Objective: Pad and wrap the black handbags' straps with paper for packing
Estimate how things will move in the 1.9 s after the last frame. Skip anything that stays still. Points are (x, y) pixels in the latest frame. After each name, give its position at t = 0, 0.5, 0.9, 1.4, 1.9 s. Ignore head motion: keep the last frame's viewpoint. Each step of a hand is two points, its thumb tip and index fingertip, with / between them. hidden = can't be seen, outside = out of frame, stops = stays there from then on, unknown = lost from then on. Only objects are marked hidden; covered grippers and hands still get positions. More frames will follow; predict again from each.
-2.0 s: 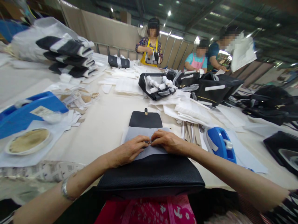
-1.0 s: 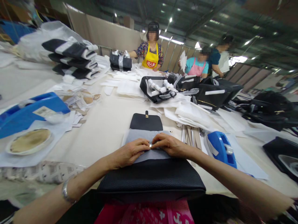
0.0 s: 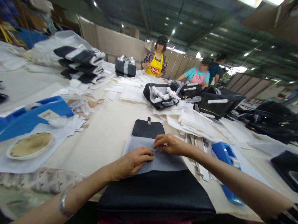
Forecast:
black handbag with flap and gold clasp: (155, 177) (153, 176) (154, 178) (152, 183) (154, 182)
left hand: (146, 162)/(156, 162) (147, 162)/(157, 162) (147, 163)/(157, 163) (149, 168)/(154, 167) (147, 165)/(158, 165)
right hand: (158, 145)/(153, 148) (149, 121)/(152, 120) (154, 129)/(156, 127) (162, 153)/(157, 153) (162, 156)/(157, 158)

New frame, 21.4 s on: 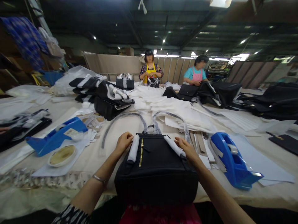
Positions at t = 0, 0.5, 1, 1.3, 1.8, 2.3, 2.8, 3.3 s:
black handbag with gold zipper: (156, 167) (146, 151) (159, 163) (160, 170) (158, 172) (158, 174) (158, 171) (157, 168)
left hand: (134, 135)/(132, 138) (130, 161)/(133, 147) (139, 162)/(136, 152) (134, 161)/(134, 151) (133, 163)/(131, 141) (139, 165)/(142, 164) (150, 186)/(153, 172) (147, 190)/(152, 171)

